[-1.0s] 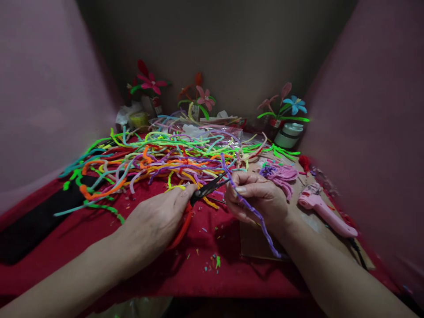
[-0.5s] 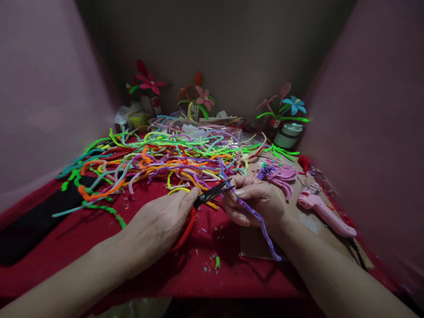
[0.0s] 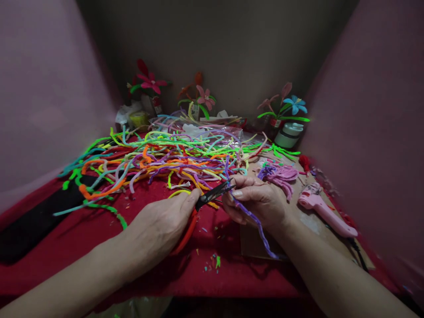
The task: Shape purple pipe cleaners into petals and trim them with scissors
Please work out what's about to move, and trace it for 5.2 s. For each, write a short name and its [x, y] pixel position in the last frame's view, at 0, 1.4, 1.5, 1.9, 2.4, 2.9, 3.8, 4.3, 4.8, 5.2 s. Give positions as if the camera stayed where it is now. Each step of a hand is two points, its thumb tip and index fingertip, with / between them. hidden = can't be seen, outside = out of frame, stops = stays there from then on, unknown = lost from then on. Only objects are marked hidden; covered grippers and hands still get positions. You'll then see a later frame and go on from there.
red-handled scissors: [198, 204] hidden hidden [197, 203] [198, 205] [187, 194] [201, 168] [205, 183] [209, 190] [209, 191]
purple pipe cleaner: [249, 213] [248, 211] [249, 211] [248, 210] [247, 213] [244, 211] [228, 232] [239, 212] [244, 215] [241, 215]
right hand: [236, 196]/[235, 196] [236, 194]/[238, 196] [237, 193]/[239, 195] [236, 193]/[238, 194] [234, 196]/[235, 196] [234, 197]/[236, 197] [216, 198]/[215, 199] [233, 180]/[237, 181] [239, 180]/[241, 180] [236, 181]/[236, 180]

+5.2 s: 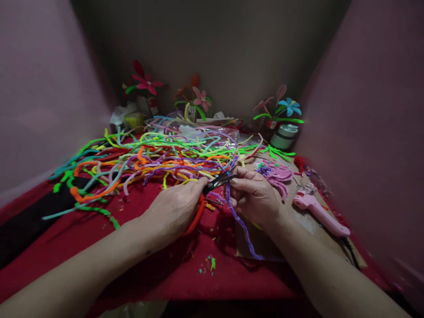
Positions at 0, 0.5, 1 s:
red-handled scissors: [204, 193] [205, 194] [199, 186]
left hand: [196, 201]/[210, 183] [197, 201]/[209, 188] [195, 195]/[206, 175]

